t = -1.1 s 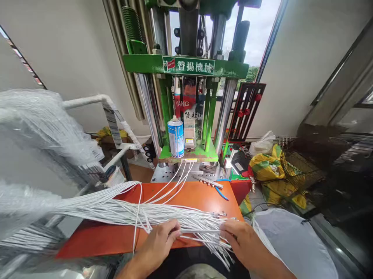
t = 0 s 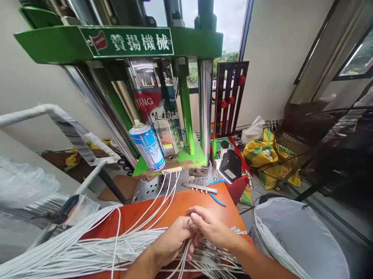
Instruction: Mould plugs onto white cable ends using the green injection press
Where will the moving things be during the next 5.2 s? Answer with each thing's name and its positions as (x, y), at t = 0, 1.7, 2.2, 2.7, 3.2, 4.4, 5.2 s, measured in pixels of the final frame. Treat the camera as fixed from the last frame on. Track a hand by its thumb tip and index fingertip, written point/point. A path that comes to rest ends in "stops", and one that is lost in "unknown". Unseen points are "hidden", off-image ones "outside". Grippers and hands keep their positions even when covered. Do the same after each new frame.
metal connector holder bar: (200, 188) (189, 194) (189, 194) (191, 194) (190, 194) (188, 202) (181, 208)
bunch of four white cables: (186, 248) (176, 231) (177, 230) (180, 222) (178, 222) (178, 223) (180, 228)
left hand: (203, 226)/(197, 240) (189, 199)/(183, 210) (188, 200)/(186, 212) (187, 196)/(186, 208) (184, 199)/(182, 206) (182, 195)/(179, 206) (160, 185)/(159, 183)
right hand: (194, 211)/(188, 212) (198, 202)/(198, 208) (197, 204)/(195, 207) (198, 203)/(195, 205) (198, 204)/(197, 209) (197, 210)/(198, 215) (196, 207)/(192, 207)

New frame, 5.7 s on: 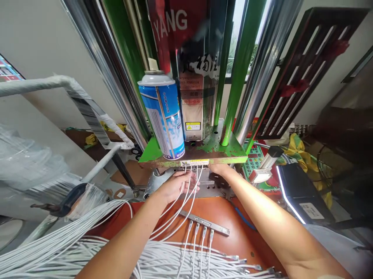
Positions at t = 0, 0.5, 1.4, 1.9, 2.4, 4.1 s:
bunch of four white cables: (185, 195) (183, 196) (194, 225) (129, 265) (121, 220) hidden
bunch of four white cables: (197, 248) (197, 248) (197, 248) (197, 248) (198, 248) (195, 190)
white plastic moulding runner: hidden hidden (217, 223) (285, 229) hidden hidden

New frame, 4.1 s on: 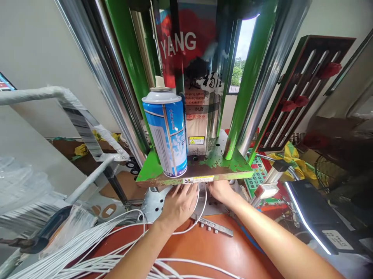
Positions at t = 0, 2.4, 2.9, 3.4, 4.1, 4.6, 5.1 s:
bunch of four white cables: (197, 208) (187, 213) stops
bunch of four white cables: hidden hidden hidden (143, 266) outside outside outside

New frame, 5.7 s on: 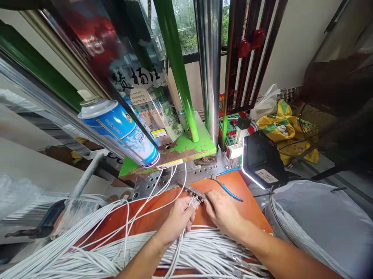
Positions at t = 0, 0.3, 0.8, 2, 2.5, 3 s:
bunch of four white cables: (182, 232) (181, 237) (181, 231) (183, 224) (182, 229) (182, 223)
left hand: (201, 202)/(195, 211) (203, 203)/(197, 212) (200, 199)/(195, 207) (194, 202)/(188, 209) (198, 200)/(189, 211) (185, 198)/(182, 206)

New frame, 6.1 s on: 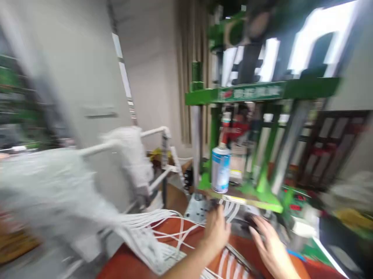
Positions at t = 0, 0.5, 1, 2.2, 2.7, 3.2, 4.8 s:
bunch of four white cables: (228, 212) (231, 209) (235, 214) (243, 262) (184, 209) (181, 217) hidden
bunch of four white cables: (230, 269) (230, 269) (230, 269) (230, 269) (230, 269) (238, 278) (235, 208)
left hand: (229, 228)/(225, 209) (224, 217)/(225, 203) (239, 219)/(231, 212) (241, 273)/outside (184, 196)/(184, 201) outside (231, 208)/(237, 202)
right hand: (251, 229)/(249, 217) (239, 194)/(241, 194) (251, 201)/(250, 203) (265, 248)/(250, 258) unknown

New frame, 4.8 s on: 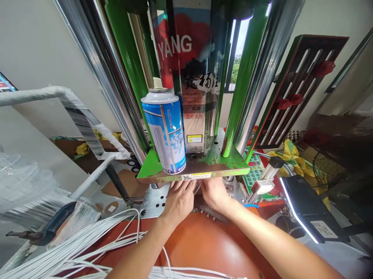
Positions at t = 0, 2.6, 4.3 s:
bunch of four white cables: (195, 188) (182, 202) (182, 202)

